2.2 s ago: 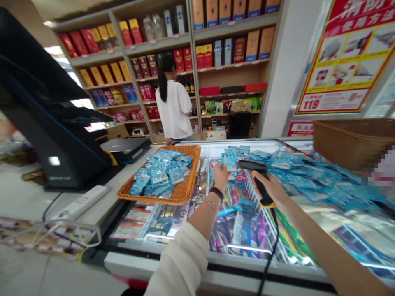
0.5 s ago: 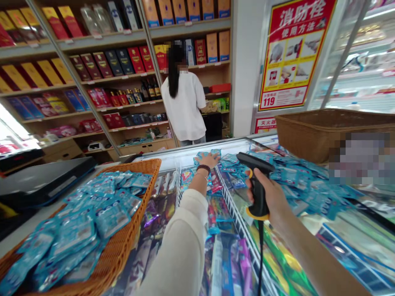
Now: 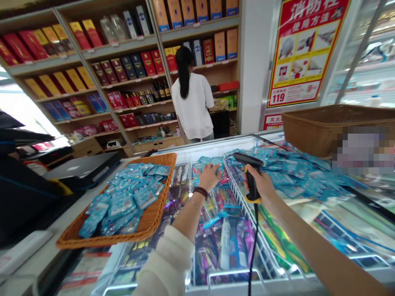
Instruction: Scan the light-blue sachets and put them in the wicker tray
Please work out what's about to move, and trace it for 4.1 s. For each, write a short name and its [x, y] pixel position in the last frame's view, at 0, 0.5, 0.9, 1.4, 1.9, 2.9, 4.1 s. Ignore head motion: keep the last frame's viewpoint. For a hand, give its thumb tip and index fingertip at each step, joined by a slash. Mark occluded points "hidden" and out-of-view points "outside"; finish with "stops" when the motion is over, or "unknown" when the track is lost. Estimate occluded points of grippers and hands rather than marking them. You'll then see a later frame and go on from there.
black and yellow barcode scanner: [251, 173] [243, 179] [240, 180] [232, 188] [230, 189] [193, 170] [227, 184]
light-blue sachet: hidden hidden [208, 168] [199, 166] [199, 165] [147, 169] hidden
left hand: [221, 172]/[221, 167] [216, 174]/[207, 173] [202, 171]/[200, 171] [195, 170]/[192, 172] [196, 169]/[191, 173] [147, 174]/[140, 167] [208, 177]/[201, 170]
right hand: [243, 163]/[245, 170] [234, 170]/[237, 177] [230, 173]/[235, 181] [222, 181]/[229, 191] [221, 182]/[228, 194] [185, 160]/[187, 168] [218, 173]/[223, 182]

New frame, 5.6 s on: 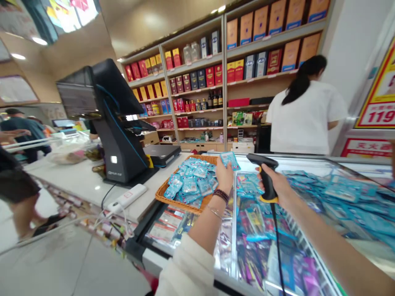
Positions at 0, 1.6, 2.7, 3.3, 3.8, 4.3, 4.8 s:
black and yellow barcode scanner: [265, 174] [289, 200] [286, 199] [248, 174] [262, 176] [296, 196] [283, 198]
light-blue sachet: hidden hidden [260, 182] [210, 166] [219, 172] hidden hidden
light-blue sachet: hidden hidden hidden hidden hidden [249, 183] [258, 184]
right hand: [259, 163]/[258, 170] [279, 188]/[282, 197] [275, 186]/[279, 196] [240, 164]/[241, 170] [255, 165]/[255, 172] [287, 184]/[288, 192] [273, 185]/[278, 195]

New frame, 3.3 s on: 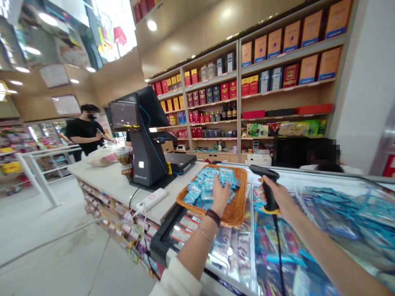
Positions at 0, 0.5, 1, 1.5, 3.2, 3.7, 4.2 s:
black and yellow barcode scanner: [267, 186] [283, 189] [321, 214] [306, 214] [271, 189] [289, 197] [332, 215]
light-blue sachet: [227, 176] [237, 182] hidden hidden hidden hidden hidden
light-blue sachet: hidden hidden [268, 196] [278, 198] [234, 174] hidden hidden
left hand: [226, 182]/[221, 173] [239, 184]/[239, 174] [272, 204]/[260, 188] [276, 203]/[272, 194] [239, 177]/[235, 173] [252, 188]/[250, 179] [279, 194]/[268, 187]
right hand: [259, 175]/[260, 182] [274, 178]/[274, 184] [310, 200]/[312, 208] [295, 199]/[300, 211] [263, 178]/[266, 186] [280, 185]/[283, 193] [323, 200]/[323, 209]

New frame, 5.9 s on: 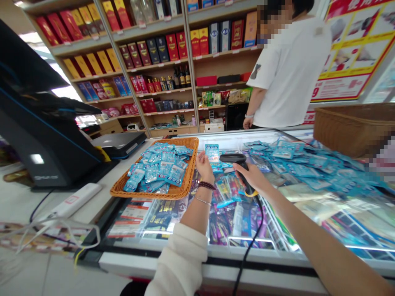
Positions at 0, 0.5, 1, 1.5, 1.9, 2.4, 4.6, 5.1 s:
black and yellow barcode scanner: [240, 169] [240, 167] [215, 151] [235, 158] [303, 158] [324, 160] [240, 172] [241, 162]
light-blue sachet: [212, 153] [219, 160] hidden hidden hidden hidden hidden hidden
left hand: [206, 155]/[203, 153] [214, 156]/[215, 155] unknown
right hand: [230, 163]/[238, 175] [231, 159]/[235, 166] [207, 143]/[211, 151] [226, 149]/[230, 158] [295, 148]/[294, 154] [317, 149]/[315, 159] [230, 169]/[240, 180] [231, 154]/[236, 162]

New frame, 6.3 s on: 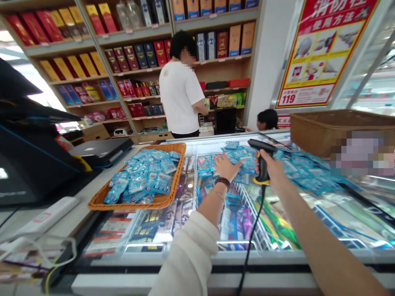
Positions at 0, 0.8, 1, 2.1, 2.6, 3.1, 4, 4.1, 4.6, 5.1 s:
black and yellow barcode scanner: [262, 158] [235, 170] [232, 171] [230, 173] [212, 158] [210, 163] [230, 173] stops
light-blue sachet: hidden hidden [207, 159] [210, 160] [186, 152] [169, 156] hidden hidden hidden hidden
right hand: [257, 147]/[256, 154] [226, 164]/[233, 173] [223, 166]/[230, 176] [221, 169]/[229, 178] [205, 150]/[207, 156] [202, 154]/[205, 161] [222, 166]/[227, 174] stops

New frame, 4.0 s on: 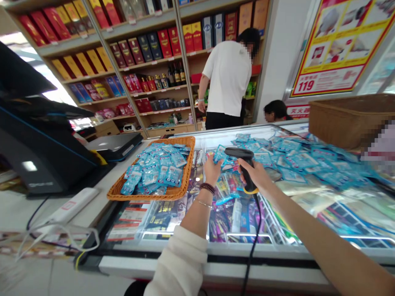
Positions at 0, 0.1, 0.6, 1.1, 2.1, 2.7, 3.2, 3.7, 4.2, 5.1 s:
black and yellow barcode scanner: [244, 166] [244, 166] [244, 167] [244, 166] [215, 154] [276, 157] [266, 161] [261, 163] [254, 168] [252, 169]
light-blue sachet: [220, 155] [220, 154] [220, 154] [220, 154] [176, 147] hidden hidden hidden hidden hidden
light-blue sachet: hidden hidden hidden hidden hidden hidden hidden [232, 164] [227, 160] [223, 155]
left hand: [222, 160]/[218, 156] [222, 160]/[218, 156] [222, 160]/[218, 156] [221, 160]/[217, 155] [180, 145]/[173, 140] [246, 166]/[241, 157] [241, 164]/[234, 154] [224, 156]/[221, 157] [218, 156]/[212, 154] [213, 157]/[215, 155]
right hand: [235, 159]/[239, 167] [235, 158]/[239, 167] [235, 159]/[240, 171] [234, 158]/[239, 168] [206, 147]/[211, 154] [268, 146]/[267, 153] [259, 151]/[260, 159] [253, 152]/[254, 160] [246, 158]/[250, 169] [244, 160]/[248, 170]

